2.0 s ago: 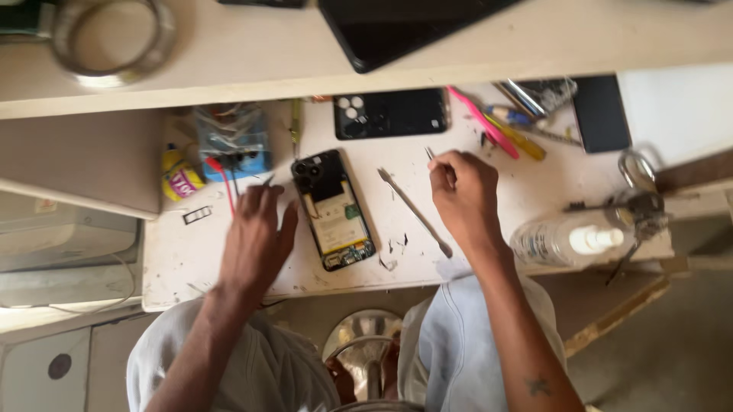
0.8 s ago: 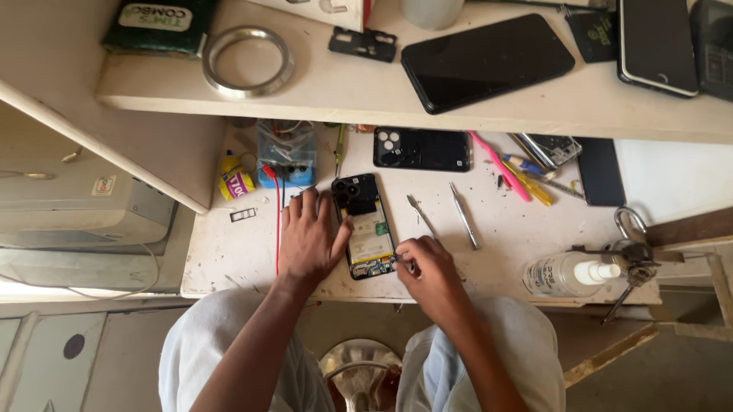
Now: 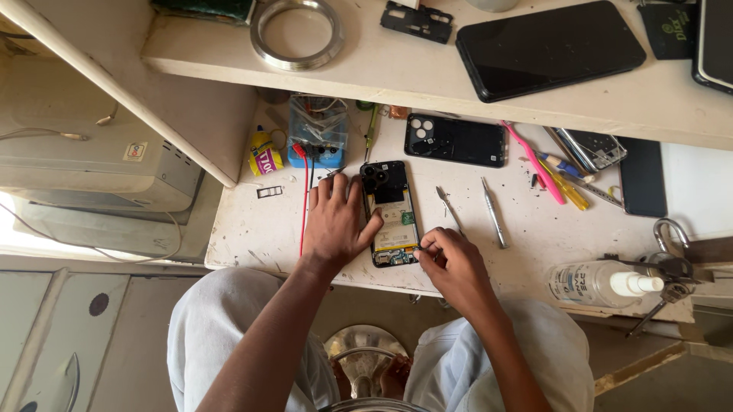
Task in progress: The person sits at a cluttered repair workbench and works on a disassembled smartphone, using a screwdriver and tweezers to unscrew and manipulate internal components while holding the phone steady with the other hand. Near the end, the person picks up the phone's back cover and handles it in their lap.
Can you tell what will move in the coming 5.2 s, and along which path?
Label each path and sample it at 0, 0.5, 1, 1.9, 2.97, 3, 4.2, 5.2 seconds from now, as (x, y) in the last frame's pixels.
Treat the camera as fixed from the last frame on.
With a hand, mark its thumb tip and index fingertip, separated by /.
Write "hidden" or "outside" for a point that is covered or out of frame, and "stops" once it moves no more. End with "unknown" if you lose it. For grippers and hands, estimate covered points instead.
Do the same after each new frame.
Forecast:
right hand: (419, 253)/(426, 248) (419, 256)/(423, 245) (433, 262)/(424, 254) (428, 261)/(426, 255) (423, 251)/(424, 246) (423, 251)/(424, 245) (407, 271)/(403, 261) (498, 216)/(500, 210)

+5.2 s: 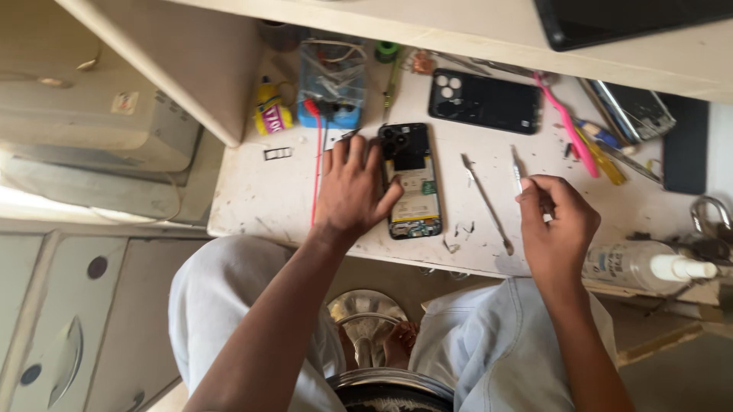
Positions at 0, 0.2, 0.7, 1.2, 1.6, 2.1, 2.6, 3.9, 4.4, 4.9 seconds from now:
silver precision screwdriver: (519, 183) (517, 176) (517, 176) (517, 176) (517, 183) (520, 188) (521, 225) (418, 225) stops
right hand: (521, 188)/(523, 181) (489, 202)/(495, 198) (476, 205)/(482, 199) (480, 199)/(489, 196) (513, 200)/(530, 200) (525, 191)/(534, 188) (526, 191)/(520, 191) (417, 247)/(418, 230) stops

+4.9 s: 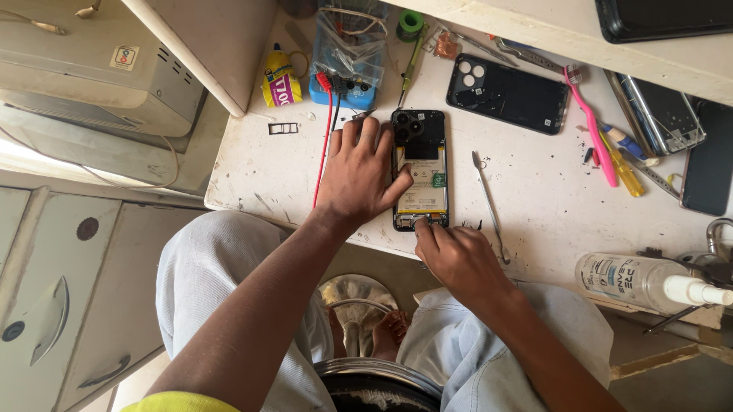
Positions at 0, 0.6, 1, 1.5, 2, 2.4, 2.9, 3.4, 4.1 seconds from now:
silver precision screwdriver: (420, 223) (488, 232) (454, 235) (449, 235) (504, 223) (506, 230) (524, 198) (522, 199) (499, 212)
right hand: (419, 242)/(421, 223) (463, 225)/(465, 209) (441, 236)/(446, 221) (440, 235)/(445, 223) (480, 209)/(479, 208) (544, 178)/(514, 198) (533, 168)/(540, 167) (505, 192)/(517, 190) (505, 198)/(496, 187)

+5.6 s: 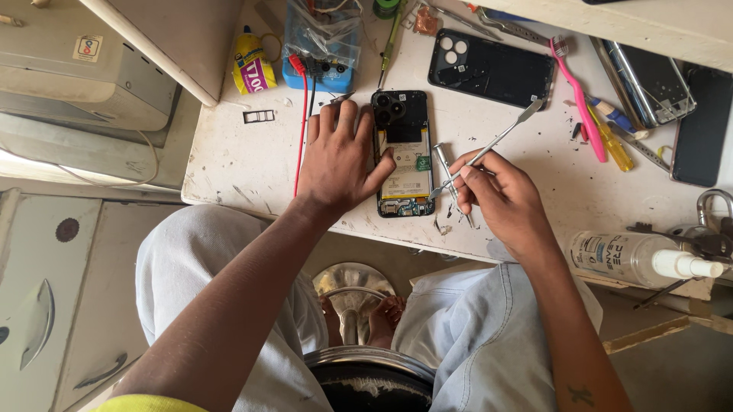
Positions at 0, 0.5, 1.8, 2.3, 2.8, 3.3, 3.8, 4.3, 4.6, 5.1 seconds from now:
double-ended metal pry tool: (487, 149) (477, 147) (477, 149) (471, 153) (474, 153) (468, 157) (469, 157) (482, 176) (443, 195) (437, 194)
right hand: (465, 170)/(454, 173) (463, 168)/(449, 173) (460, 167)/(464, 173) (456, 165)/(459, 175) (456, 168)/(460, 178) (452, 172)/(455, 182) (453, 171)/(456, 179) (475, 177)/(466, 180) (418, 206)/(442, 204) (414, 205)/(436, 203)

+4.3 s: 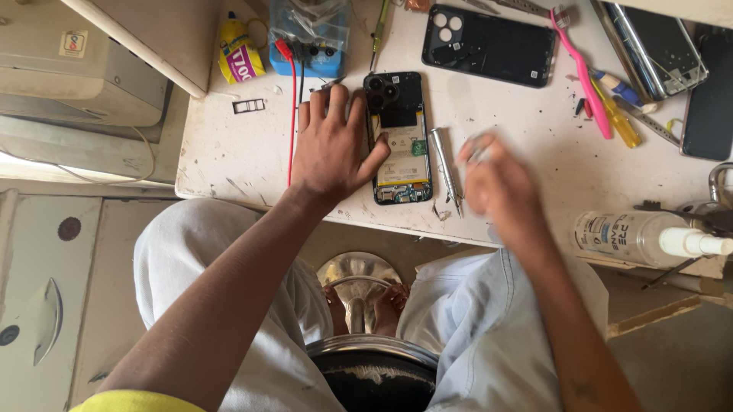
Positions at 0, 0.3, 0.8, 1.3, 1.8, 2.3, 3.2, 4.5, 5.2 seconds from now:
double-ended metal pry tool: (478, 153) (441, 176) (435, 175) (441, 163) (441, 167) (440, 161) (437, 165) stops
right hand: (474, 157)/(465, 161) (417, 191)/(442, 188) (413, 190)/(437, 187) (428, 174)/(438, 189) (418, 186)/(434, 189) (420, 187)/(444, 182) (420, 186)/(441, 184) (415, 186)/(441, 181) (419, 186)/(436, 188)

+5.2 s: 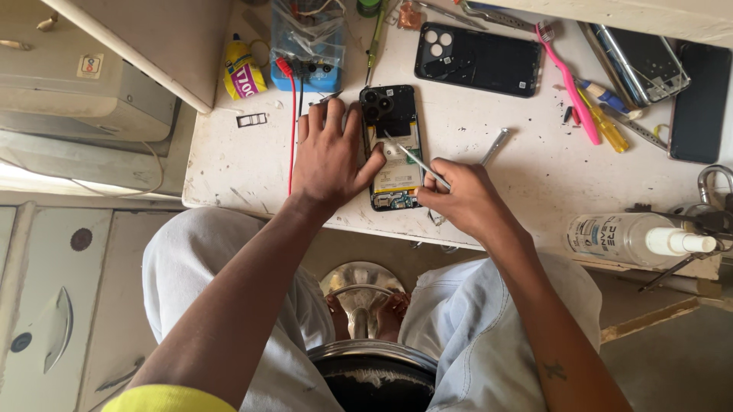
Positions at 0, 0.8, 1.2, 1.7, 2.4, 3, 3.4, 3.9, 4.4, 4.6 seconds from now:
double-ended metal pry tool: (431, 172) (432, 172) (474, 165) (480, 158) (473, 151) (472, 152) (483, 153) (480, 154) (480, 148) (470, 151)
right hand: (419, 194)/(435, 195) (416, 189)/(434, 193) (467, 161)/(453, 175) (452, 167)/(444, 174) (450, 161)/(441, 171) (449, 163)/(440, 173) (462, 159)/(455, 172) (459, 162)/(451, 175) (458, 157)/(450, 169) (447, 163)/(438, 173)

